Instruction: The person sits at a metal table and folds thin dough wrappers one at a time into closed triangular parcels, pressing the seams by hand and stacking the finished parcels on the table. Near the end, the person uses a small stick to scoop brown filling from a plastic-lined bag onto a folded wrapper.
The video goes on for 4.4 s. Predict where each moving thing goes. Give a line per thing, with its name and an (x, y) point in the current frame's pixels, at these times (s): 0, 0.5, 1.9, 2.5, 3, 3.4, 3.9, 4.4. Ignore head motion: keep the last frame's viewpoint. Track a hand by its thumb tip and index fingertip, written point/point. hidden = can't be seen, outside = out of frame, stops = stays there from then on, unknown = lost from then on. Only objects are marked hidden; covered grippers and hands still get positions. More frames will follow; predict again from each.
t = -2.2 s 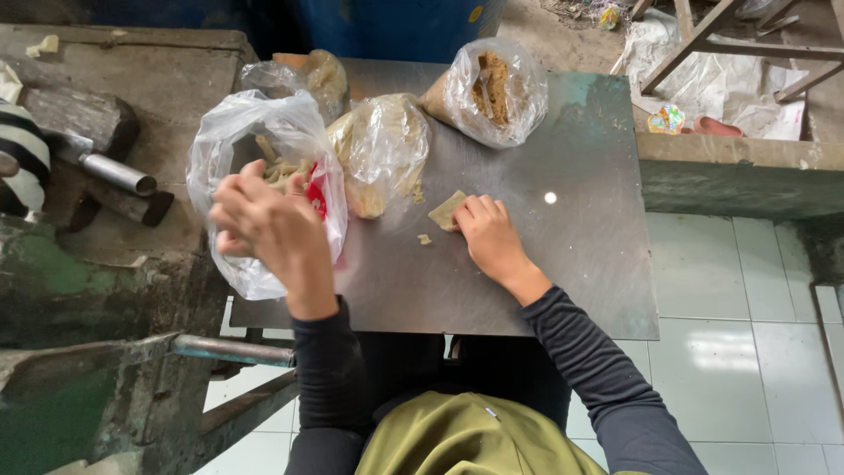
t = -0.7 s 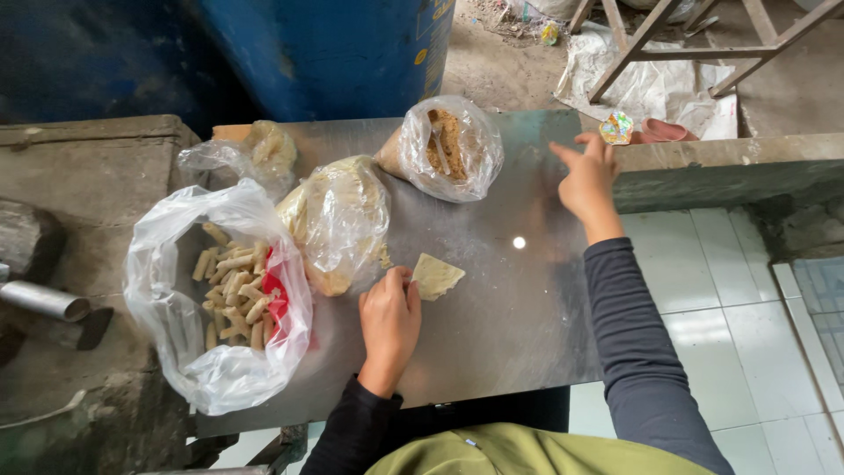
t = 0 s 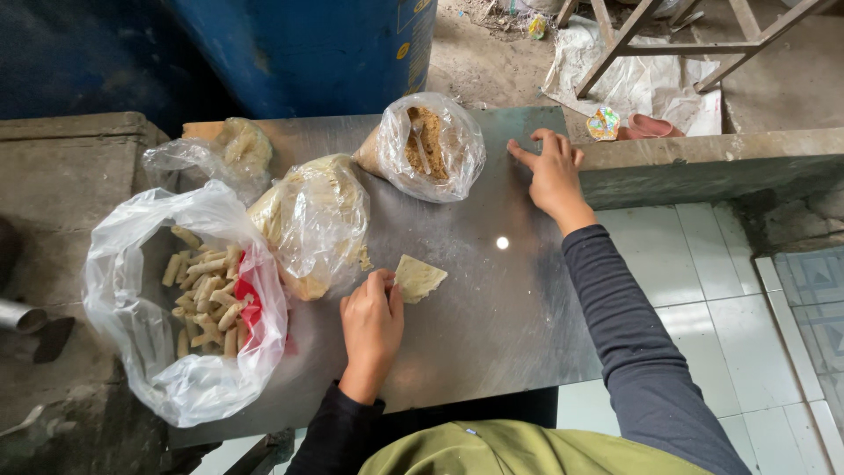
thin dough wrapper: (418, 277) (423, 260) (405, 259) stops
small clear plastic spoon: (419, 140) (419, 140) (419, 140) (389, 106) (402, 113) (432, 125) (426, 257) (413, 285)
left hand: (396, 287)/(389, 276) (404, 268)/(394, 258) (389, 258)/(380, 249) (393, 260)/(385, 251) (394, 264)/(383, 251) (390, 263)/(378, 253) stops
right hand: (543, 177)/(508, 150) (474, 253)/(432, 242) (457, 204)/(445, 203) (411, 104)/(410, 98) (428, 109)/(427, 107) (485, 111)/(479, 109) (464, 246)/(457, 241) (457, 292)/(438, 289)

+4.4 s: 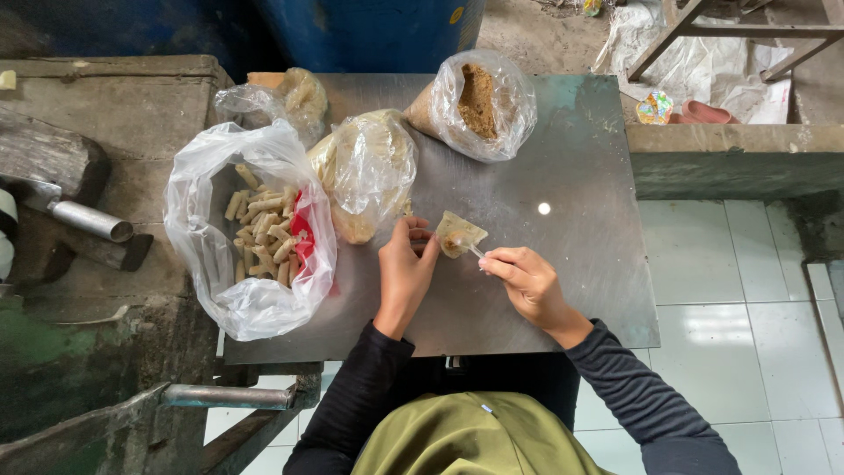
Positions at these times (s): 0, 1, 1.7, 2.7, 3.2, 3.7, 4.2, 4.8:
small clear plastic spoon: (472, 248) (521, 164) hidden hidden hidden hidden hidden hidden
left hand: (436, 237)/(423, 224) (429, 236)/(431, 222) (449, 244)/(445, 237) (448, 256)/(451, 251) (444, 233)/(440, 225) (445, 243)/(445, 241) (447, 244)/(443, 240) (442, 226)/(438, 225)
right hand: (500, 269)/(483, 262) (564, 183)/(555, 175) (485, 240)/(489, 234) (467, 251)/(461, 237) (452, 235)/(458, 227) (458, 245)/(460, 237) (455, 233)/(458, 226) (454, 225)/(460, 219)

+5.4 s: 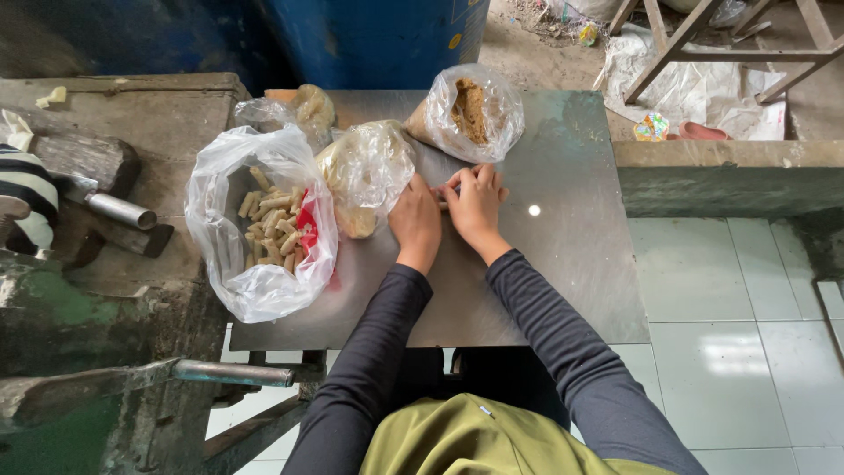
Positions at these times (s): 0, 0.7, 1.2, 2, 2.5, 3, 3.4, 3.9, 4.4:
thin dough wrapper: (442, 201) (318, 187) hidden hidden hidden hidden hidden hidden hidden
small clear bag of pale paste: (291, 115) (291, 115) (291, 115) (288, 107) outside (527, 227) (542, 289) (548, 298) (529, 293)
left hand: (432, 189)/(419, 187) (316, 195)/(304, 202) (263, 132)/(233, 119) (165, 161)/(166, 174) (315, 125)/(274, 91) (495, 230)/(507, 231) (503, 303)/(519, 283) (525, 309)/(534, 276) (495, 279)/(514, 274)
right hand: (444, 189)/(452, 187) (422, 266)/(416, 261) (390, 158)/(385, 155) (290, 64)/(290, 67) outside (591, 221)/(571, 210) (592, 287)/(575, 276) (565, 307)/(547, 284) (581, 283)/(565, 283)

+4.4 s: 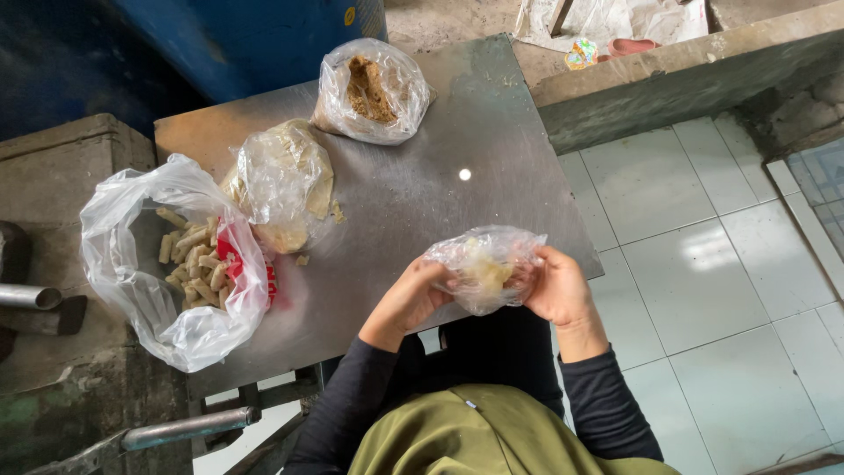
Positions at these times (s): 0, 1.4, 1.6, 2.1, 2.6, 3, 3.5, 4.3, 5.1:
small clear bag of pale paste: (485, 269) (476, 228) (485, 222) (532, 237) (520, 255) (539, 185) (555, 157) (527, 67) (519, 74)
left hand: (445, 266)/(465, 255) (482, 272)/(452, 215) (483, 270)/(461, 214) (504, 305)/(488, 205) (519, 309)/(514, 220) (540, 226)/(511, 165) (540, 182)/(542, 155) (525, 89)/(542, 78) (514, 73)/(535, 62)
right hand: (535, 245)/(518, 250) (525, 257)/(511, 249) (518, 263)/(510, 244) (552, 274)/(693, 213) (592, 247)/(537, 196) (514, 231)/(523, 180) (552, 180)/(555, 156) (525, 77)/(526, 65) (521, 67)/(509, 65)

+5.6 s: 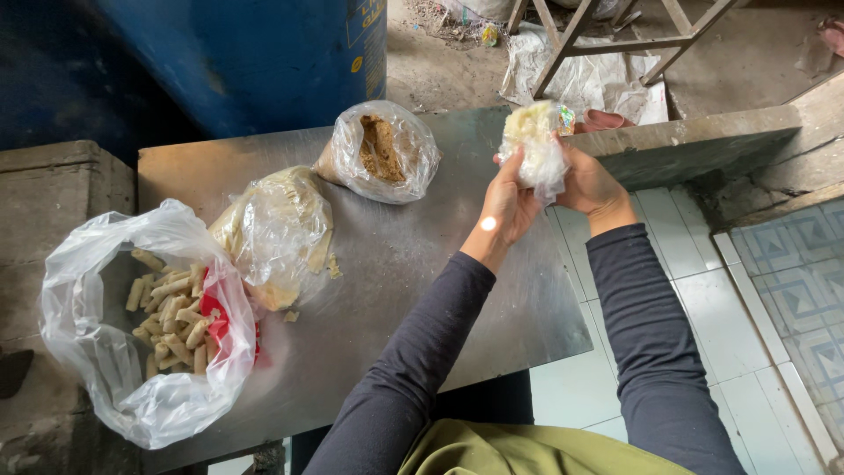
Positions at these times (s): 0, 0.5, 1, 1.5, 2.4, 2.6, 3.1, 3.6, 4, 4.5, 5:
small clear bag of pale paste: (534, 148) (534, 166) (511, 130) (493, 137) (495, 144) (507, 145) (535, 126) (495, 132) (497, 111) (536, 107) (477, 230)
left hand: (517, 152)/(539, 144) (512, 198)/(514, 209) (536, 286)/(534, 281) (538, 292)/(534, 282) (535, 296)/(533, 286) (535, 297)/(533, 287) (536, 296)/(534, 288) (537, 301)/(535, 291) (537, 300)/(535, 290) (530, 277)/(533, 271) (427, 223)/(427, 224)
right hand: (556, 135)/(519, 135) (527, 163)/(525, 133) (511, 125)/(513, 113) (503, 141)/(496, 123) (512, 129)/(497, 135) (514, 129)/(502, 136) (515, 121)/(503, 118) (480, 103)/(495, 93) (476, 98)/(478, 69) (553, 75)/(535, 65) (499, 225)/(483, 190)

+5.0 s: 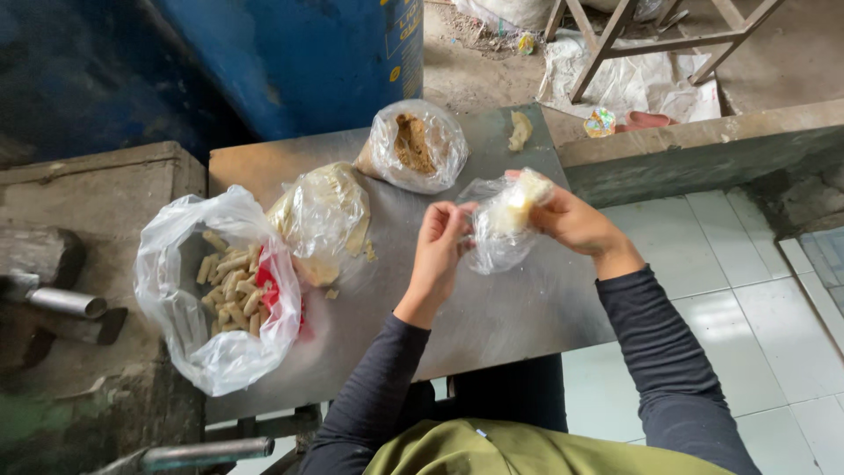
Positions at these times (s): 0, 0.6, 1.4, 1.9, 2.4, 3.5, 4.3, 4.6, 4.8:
small clear bag of pale paste: (505, 219) (495, 201) (502, 231) (498, 203) (246, 67) (250, 159) (233, 167) stops
clear bag of dough wrappers: (322, 219) (322, 219) (322, 219) (322, 219) (322, 219) (322, 219) (335, 225) (331, 223) (340, 235)
left hand: (457, 212)/(457, 214) (468, 237)/(453, 220) (454, 236)/(456, 236) (405, 153)/(412, 152) outside (291, 141)/(268, 136) (380, 246)/(341, 234) (332, 293)/(312, 282) (343, 333)/(335, 331)
right hand: (526, 213)/(511, 181) (539, 178)/(530, 175) (549, 235)/(551, 222) (574, 173)/(579, 171) (335, 18)/(333, 13) (455, 182)/(463, 173) (373, 218)/(372, 199) (389, 231)/(375, 235) (379, 289)/(362, 291)

